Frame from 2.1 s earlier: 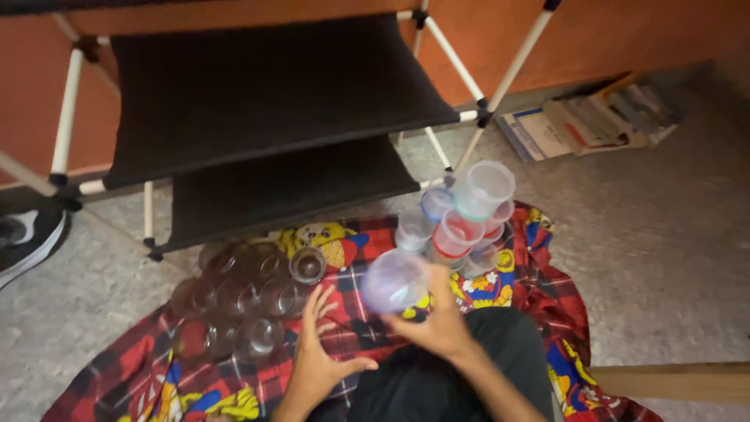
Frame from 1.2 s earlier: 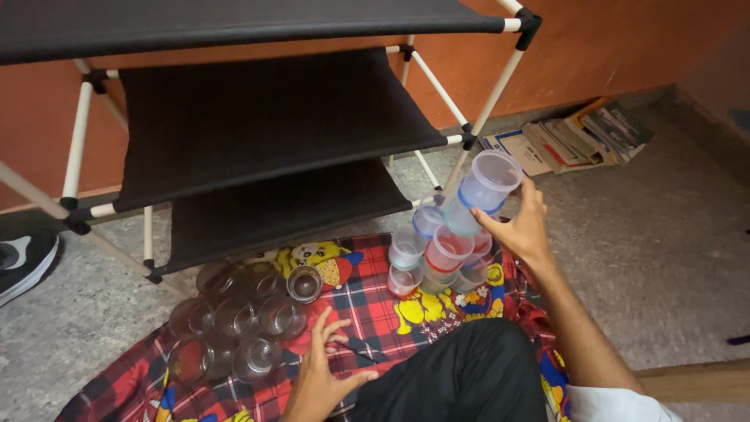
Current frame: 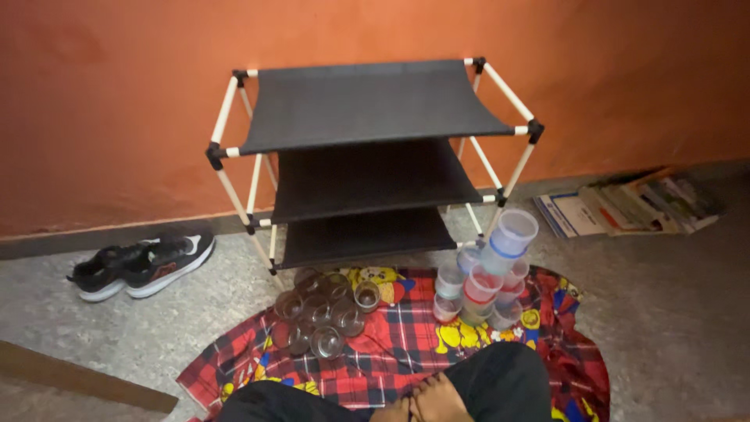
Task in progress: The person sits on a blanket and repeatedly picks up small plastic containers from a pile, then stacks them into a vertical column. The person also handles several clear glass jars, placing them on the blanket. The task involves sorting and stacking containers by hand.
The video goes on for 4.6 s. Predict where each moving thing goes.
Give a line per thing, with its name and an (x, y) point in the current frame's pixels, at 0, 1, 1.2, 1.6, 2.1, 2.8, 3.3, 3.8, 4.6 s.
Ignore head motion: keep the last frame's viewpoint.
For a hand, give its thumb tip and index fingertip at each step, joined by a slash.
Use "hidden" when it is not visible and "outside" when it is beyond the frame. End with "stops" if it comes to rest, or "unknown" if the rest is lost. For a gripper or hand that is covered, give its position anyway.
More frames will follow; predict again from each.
textured glass jar with dark lid: (367, 295) (367, 295) (367, 295) (367, 295) (367, 295) (367, 295) (348, 271) (345, 265) (335, 296)
left hand: (426, 407)/(414, 384) (385, 419)/(377, 413) (394, 415)/(384, 410) (385, 413)/(374, 412) (379, 418)/(366, 409) (377, 386)/(371, 382) (385, 354)/(380, 350) (374, 324)/(370, 320) (359, 339)/(345, 294)
right hand: (410, 405)/(419, 395) (401, 405)/(406, 392) (397, 402)/(403, 390) (393, 392)/(403, 390) (386, 386)/(397, 387) (385, 362)/(394, 364) (366, 309)/(374, 270) (369, 297)/(370, 267) (381, 337)/(379, 293)

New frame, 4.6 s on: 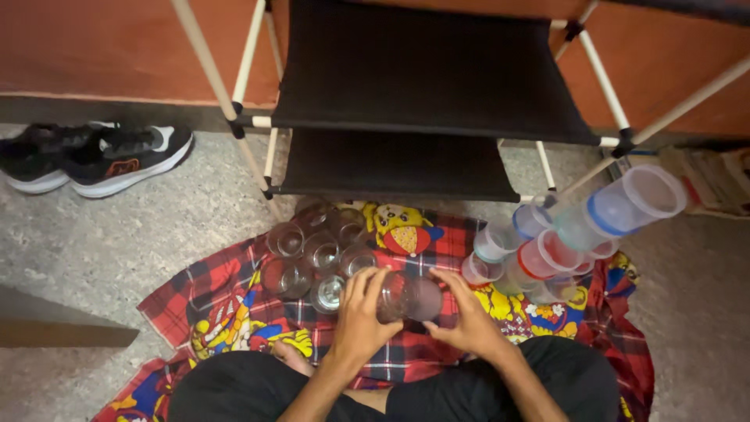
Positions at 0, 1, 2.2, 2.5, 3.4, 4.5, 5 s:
textured glass jar with dark lid: (408, 298) (395, 293) (390, 294) (354, 174) hidden hidden hidden
textured glass jar: (357, 263) (357, 263) (357, 263) (357, 263) (357, 263) (367, 261) (394, 258)
left hand: (398, 325)/(387, 268) (389, 320)/(397, 271) (410, 310)/(374, 270) (375, 194)/(328, 161) (344, 98)/(330, 84) (353, 260)/(340, 248) (380, 298)/(360, 241)
right hand: (426, 326)/(431, 270) (406, 317)/(404, 274) (428, 290)/(412, 287) (438, 287)/(415, 291) (433, 280)/(415, 287) (367, 289)/(385, 243) (391, 292)/(402, 240)

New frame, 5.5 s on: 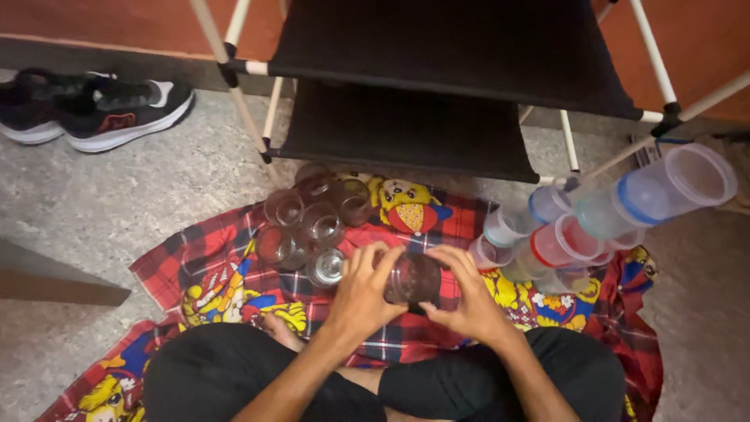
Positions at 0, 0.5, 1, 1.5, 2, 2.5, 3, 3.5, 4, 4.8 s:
textured glass jar: (407, 279) (390, 284) (389, 278) (404, 283) (403, 285) (420, 298) (414, 301) (390, 280) (393, 285) (399, 290)
dark round jar lid: (429, 281) (411, 287) (418, 280) (409, 276) (403, 302) (426, 336) (411, 340) outside (440, 372) (436, 281)
left hand: (400, 308)/(400, 248) (393, 302)/(400, 252) (384, 290)/(397, 253) (420, 312)/(397, 251) (400, 298)/(390, 237) (428, 355)/(413, 254) (418, 356)/(404, 260) (405, 292)/(398, 278) (385, 314)/(392, 269) (400, 317)/(399, 263)
right hand: (424, 306)/(431, 252) (413, 315)/(410, 260) (408, 307)/(407, 254) (445, 263)/(421, 253) (445, 308)/(417, 247) (444, 340)/(432, 252) (429, 356)/(431, 262) (427, 292)/(428, 284) outside (451, 275)/(445, 262)

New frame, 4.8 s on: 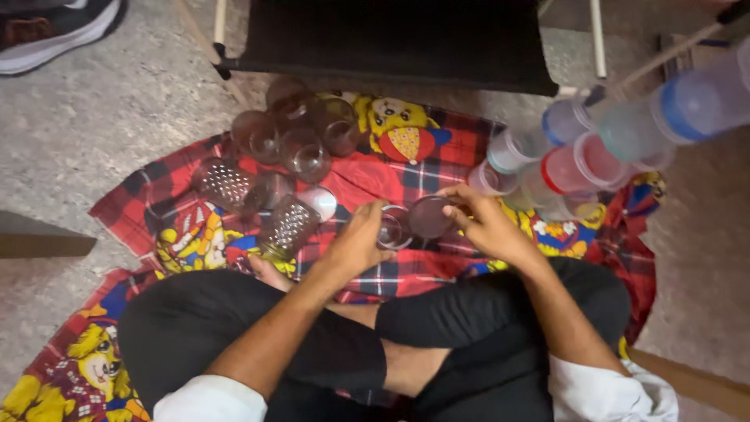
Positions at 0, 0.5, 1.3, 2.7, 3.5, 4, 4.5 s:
textured glass jar: (391, 227) (402, 232) (397, 232) (389, 237) (376, 218) (380, 230) (445, 131)
dark round jar lid: (431, 217) (438, 210) (419, 229) (409, 234) (424, 225) (429, 227) (489, 144)
left hand: (393, 256)/(389, 199) (396, 256)/(412, 205) (392, 263)/(395, 208) (380, 265)/(393, 209) (364, 187)/(368, 169) (373, 209)/(370, 201) (374, 167)/(348, 142)
right hand: (447, 210)/(440, 195) (449, 205)/(437, 193) (414, 257)/(398, 207) (406, 256)/(405, 211) (413, 251)/(414, 220) (407, 262)/(415, 213) (456, 159)/(494, 99)

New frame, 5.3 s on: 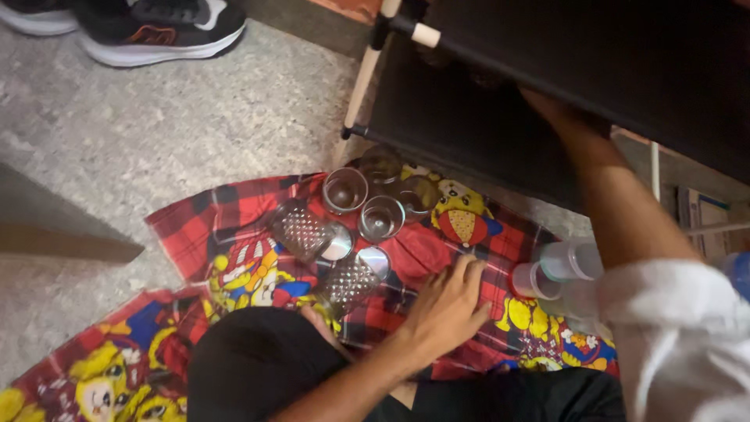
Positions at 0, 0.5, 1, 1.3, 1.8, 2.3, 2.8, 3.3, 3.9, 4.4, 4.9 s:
textured glass jar with dark lid: (417, 196) (417, 196) (434, 206) (482, 251) (507, 293) (503, 288) (486, 290) (505, 312) (510, 331) (504, 308) (597, 175)
left hand: (488, 306)/(481, 264) (441, 317)/(443, 298) (471, 290)/(461, 286) (487, 291)/(448, 216) (465, 317)/(491, 254) (460, 313)/(489, 260) (455, 318)/(491, 267) (473, 336)/(487, 275) (491, 360)/(484, 315) (481, 332)/(479, 272) (476, 329)/(488, 268)
right hand: (525, 74)/(535, 62) (421, 232)/(442, 194) (423, 233)/(442, 184) (459, 281)/(478, 221) (495, 320)/(543, 262) (496, 321)/(519, 269) (490, 300)/(492, 275) (502, 333)/(521, 289) (511, 335)/(508, 301) (480, 314)/(508, 271) (557, 191)/(622, 158)

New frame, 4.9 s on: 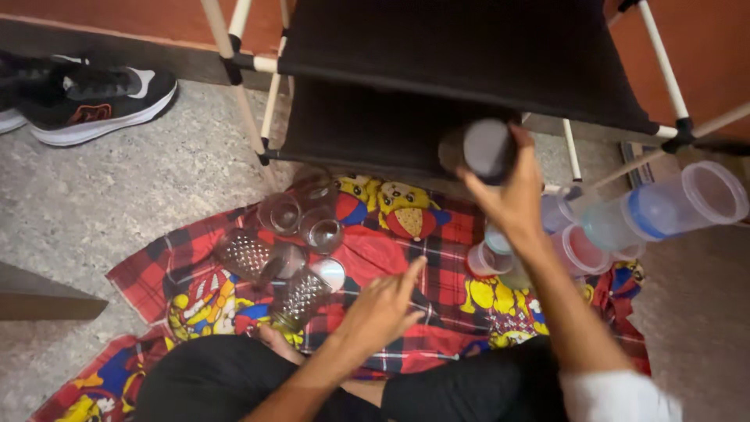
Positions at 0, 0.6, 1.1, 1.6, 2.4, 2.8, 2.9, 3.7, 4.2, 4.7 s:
textured glass jar with dark lid: (478, 151) (430, 99) (425, 112) (425, 112) hidden hidden hidden hidden hidden hidden
textured glass jar: (300, 299) (300, 299) (306, 303) (318, 306) (381, 274) (402, 298) (402, 298) (404, 302) (411, 303) (392, 300)
dark round jar lid: (328, 274) (328, 274) (328, 274) (357, 290) (429, 296) (443, 305) (443, 305) (443, 307) (445, 303) (432, 304)
left hand: (421, 316)/(418, 257) (410, 310)/(420, 271) (326, 298)/(322, 288) (329, 299)/(301, 290) (373, 287)/(372, 249) (401, 328)/(392, 273) (402, 326)/(389, 274) (394, 295)/(389, 270) (417, 315)/(406, 276) (382, 279)/(383, 272)
right hand: (465, 172)/(511, 130) (451, 94)/(465, 71) (351, 304)/(355, 271) (352, 300)/(356, 281) (412, 321)/(433, 256) (428, 337)/(439, 276) (430, 338)/(438, 276) (432, 340)/(434, 273) (442, 319)/(428, 264) (423, 336)/(421, 278)

